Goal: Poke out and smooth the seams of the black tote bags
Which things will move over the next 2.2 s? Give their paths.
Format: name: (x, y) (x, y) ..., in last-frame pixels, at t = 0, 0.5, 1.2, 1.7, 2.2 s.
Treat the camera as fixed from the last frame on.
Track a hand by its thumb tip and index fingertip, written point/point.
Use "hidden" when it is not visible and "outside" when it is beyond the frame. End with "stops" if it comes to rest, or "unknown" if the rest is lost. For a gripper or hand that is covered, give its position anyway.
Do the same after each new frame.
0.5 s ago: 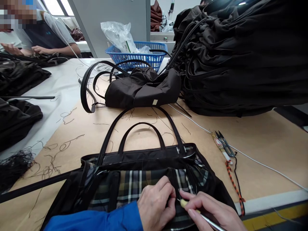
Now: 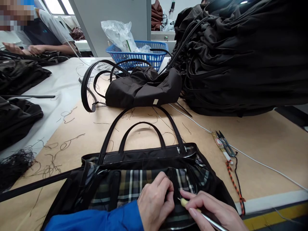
black tote bag with plaid lining: (142, 189) (136, 187) (138, 185) stops
metal awl with yellowish tip: hidden (209, 196) (205, 189) (202, 187) (200, 186)
left hand: (164, 192)/(172, 196) (162, 182)/(170, 174) (161, 185)/(167, 190) (162, 175)/(167, 173) (161, 167)/(165, 171)

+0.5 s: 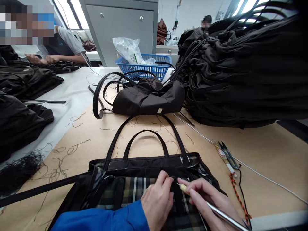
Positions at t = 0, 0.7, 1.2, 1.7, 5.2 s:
black tote bag with plaid lining: (140, 196) (142, 194) (141, 193) (142, 192) (164, 171)
metal awl with yellowish tip: (214, 209) (210, 202) (207, 200) (204, 198) hidden
left hand: (165, 193)/(174, 184) (165, 195)/(171, 201) (165, 185)/(170, 183) (165, 177)/(169, 181) (163, 138)/(169, 137)
right hand: (189, 190)/(187, 199) (186, 184)/(185, 193) unknown

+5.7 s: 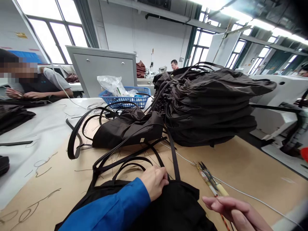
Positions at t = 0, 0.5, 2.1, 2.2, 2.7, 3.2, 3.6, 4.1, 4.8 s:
black tote bag with plaid lining: (142, 210) (133, 212) (132, 219) (133, 219) (133, 218) (134, 219) (135, 219) (135, 219) (138, 221)
metal awl with yellowish tip: hidden hidden (191, 222) (191, 223) (194, 222) (195, 223) (195, 223) (195, 225) (198, 221)
left hand: (165, 182)/(166, 184) (165, 174)/(166, 176) (157, 207)/(160, 208) (158, 207)/(160, 209) (158, 205)/(161, 206) (159, 209)/(162, 205) (160, 208)/(163, 204) (161, 207)/(163, 202) (134, 181)/(141, 179)

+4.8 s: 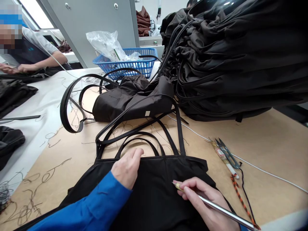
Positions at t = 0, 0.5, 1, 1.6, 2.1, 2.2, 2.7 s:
black tote bag with plaid lining: (142, 196) (142, 187) (140, 182) (140, 180) stops
metal awl with yellowish tip: (214, 206) (219, 181) (203, 167) (199, 169) (195, 171) stops
left hand: (137, 157)/(145, 155) (163, 164)/(166, 166) (156, 160)/(165, 156) (161, 152)/(162, 157) stops
right hand: (183, 185)/(179, 191) (190, 164)/(183, 168) (181, 152)/(177, 159) (175, 156)/(174, 166) (172, 159)/(170, 166) stops

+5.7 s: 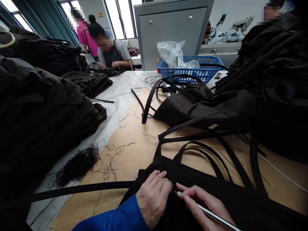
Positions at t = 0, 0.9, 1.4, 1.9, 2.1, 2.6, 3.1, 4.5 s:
black tote bag with plaid lining: (202, 207) (202, 206) (203, 204) (196, 193) (196, 191) (195, 189) (195, 188) (195, 186)
metal awl with yellowish tip: (207, 211) (205, 210) (219, 203) (212, 182) (212, 183) (209, 180) (207, 179) (212, 181)
left hand: (167, 186)/(173, 190) (167, 186)/(173, 189) (162, 170)/(171, 163) (167, 164)/(171, 171) (168, 167)/(173, 171) (168, 164)/(173, 170) (169, 162)/(174, 168) (162, 160)/(169, 158)
right hand: (183, 193)/(182, 204) (183, 195)/(180, 203) (192, 184)/(188, 190) (186, 167)/(184, 175) (186, 168)/(184, 175) (185, 167)/(182, 174) (185, 167)/(181, 173) (186, 166)/(185, 174)

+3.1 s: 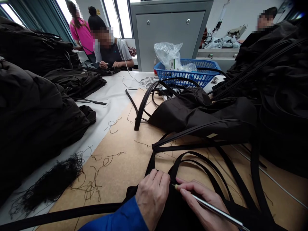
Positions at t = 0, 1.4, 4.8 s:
metal awl with yellowish tip: (208, 205) (214, 208) (181, 197)
left hand: (164, 179)/(169, 186) (155, 180)/(164, 175) unknown
right hand: (182, 188)/(177, 193) (183, 186)/(181, 194) (157, 181)/(157, 186)

